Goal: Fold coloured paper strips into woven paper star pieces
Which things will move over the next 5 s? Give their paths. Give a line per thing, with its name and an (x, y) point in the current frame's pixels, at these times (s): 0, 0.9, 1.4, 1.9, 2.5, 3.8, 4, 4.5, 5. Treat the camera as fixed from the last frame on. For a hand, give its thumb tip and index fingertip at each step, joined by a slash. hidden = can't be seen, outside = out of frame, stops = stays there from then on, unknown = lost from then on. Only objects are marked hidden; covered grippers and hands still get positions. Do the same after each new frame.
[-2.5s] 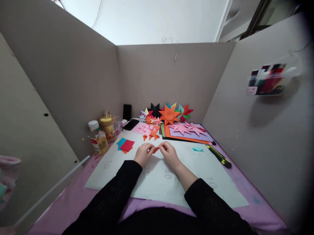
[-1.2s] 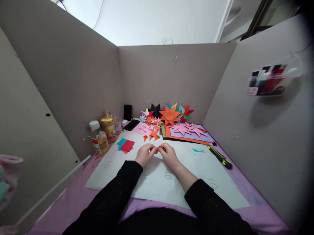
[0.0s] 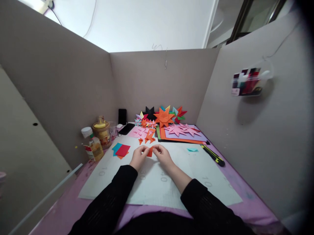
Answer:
small orange origami paper: (150, 152) (152, 152) (153, 156) (151, 153) (150, 152) (151, 147) (150, 148) (151, 147) (153, 145)
left hand: (149, 148)/(148, 152) (151, 149)/(151, 150) (154, 153)/(153, 151) (151, 150)/(150, 145) (150, 149)/(149, 145) (151, 152)/(148, 155) (150, 151)/(148, 155) (150, 150)/(148, 155) (153, 153)/(152, 151)
right hand: (153, 150)/(153, 151) (156, 148)/(155, 150) (155, 149)/(154, 152) (153, 151)/(152, 145) (153, 154)/(149, 147) (157, 150)/(156, 145) (155, 154)/(153, 150) (154, 153)/(154, 151) (155, 151)/(155, 150)

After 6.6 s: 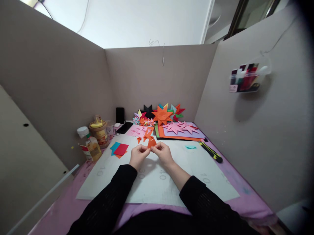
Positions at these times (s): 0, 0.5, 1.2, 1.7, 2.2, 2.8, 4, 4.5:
small orange origami paper: (152, 143) (154, 143) (151, 144) (154, 143) (153, 151) (150, 153) (149, 149) (148, 148)
left hand: (150, 149)/(148, 151) (149, 148)/(143, 147) (149, 148)/(149, 152) (152, 150)/(152, 152) (151, 150)/(148, 146) (150, 150)/(144, 147) (149, 153)/(150, 153) (149, 152)/(149, 152)
right hand: (152, 147)/(155, 149) (155, 145)/(159, 142) (158, 143)/(163, 139) (154, 144)/(156, 147) (153, 152)/(152, 151) (154, 150)/(154, 148) (155, 153)/(153, 151) (155, 152)/(152, 151)

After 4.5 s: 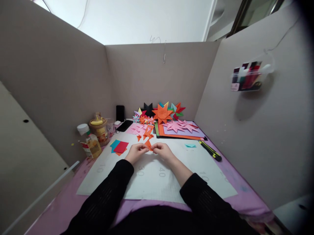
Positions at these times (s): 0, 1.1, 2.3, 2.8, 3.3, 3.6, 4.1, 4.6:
left hand: (149, 150)/(149, 150) (148, 146)/(146, 148) (146, 144)/(145, 146) (147, 145)/(146, 148) (147, 145)/(145, 147) (140, 140)/(137, 143) (150, 145)/(150, 149) (150, 146)/(151, 148)

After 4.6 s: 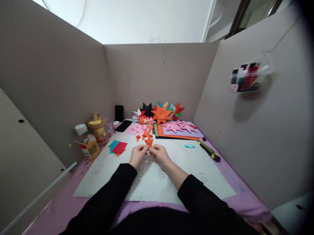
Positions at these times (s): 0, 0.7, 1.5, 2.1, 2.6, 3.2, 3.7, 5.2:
left hand: (149, 146)/(150, 149) (148, 145)/(148, 147) (148, 147)/(147, 151) (145, 144)/(143, 140) (148, 147)/(145, 143) (147, 147)/(145, 144) (147, 147)/(147, 145) (147, 147)/(146, 147)

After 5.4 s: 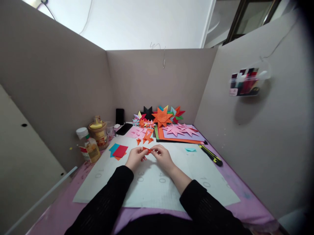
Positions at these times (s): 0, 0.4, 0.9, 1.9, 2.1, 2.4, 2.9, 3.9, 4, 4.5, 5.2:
small orange origami paper: (148, 151) (147, 152) (148, 152) (145, 151) (145, 151) (148, 149) (154, 149) (155, 151) (155, 152) (152, 148) (155, 150)
left hand: (149, 150)/(148, 153) (148, 150)/(148, 155) (149, 151)/(149, 153) (149, 151)/(147, 153) (148, 150)/(145, 145) (149, 151)/(146, 155) (151, 152)/(150, 155) (150, 152)/(150, 150) (150, 152)/(150, 151) (149, 151)/(149, 149) (151, 153)/(151, 151)

